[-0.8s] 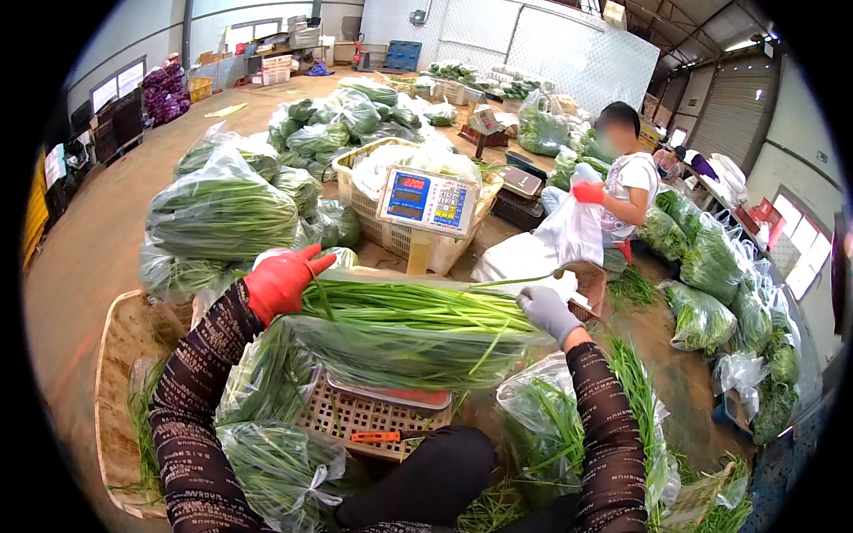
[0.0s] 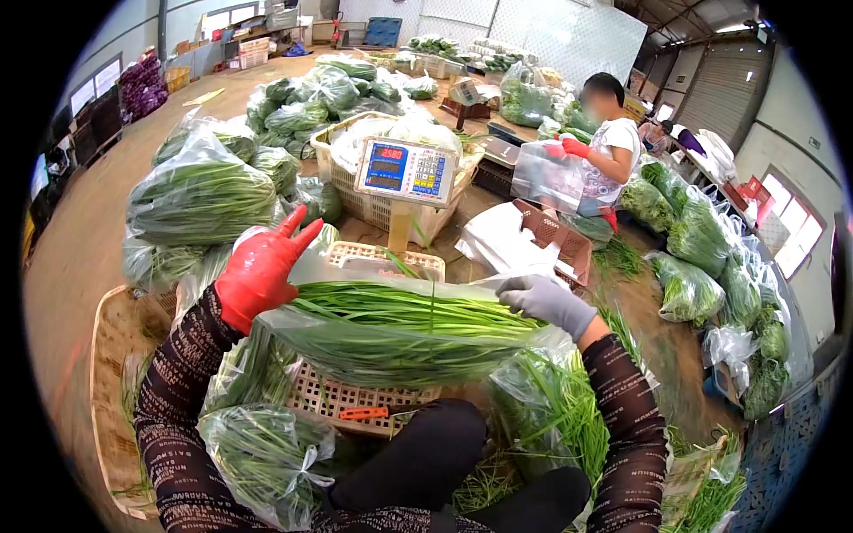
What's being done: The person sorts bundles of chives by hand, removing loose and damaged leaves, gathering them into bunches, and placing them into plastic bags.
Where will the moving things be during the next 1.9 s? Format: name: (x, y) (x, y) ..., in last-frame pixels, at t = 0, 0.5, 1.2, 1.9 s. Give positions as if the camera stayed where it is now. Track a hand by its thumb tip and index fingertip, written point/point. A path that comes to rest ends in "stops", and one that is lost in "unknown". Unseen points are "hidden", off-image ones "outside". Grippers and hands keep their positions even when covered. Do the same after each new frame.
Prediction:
clear plastic bag of chives: (407, 330) (399, 334) (428, 338) (441, 316)
left hand: (280, 288)/(316, 222) (267, 240)/(253, 185) (332, 267)/(345, 267) (301, 93)/(320, 91)
right hand: (504, 296)/(502, 298) (451, 309)/(460, 305) (565, 321)/(575, 316) (639, 203)/(620, 208)

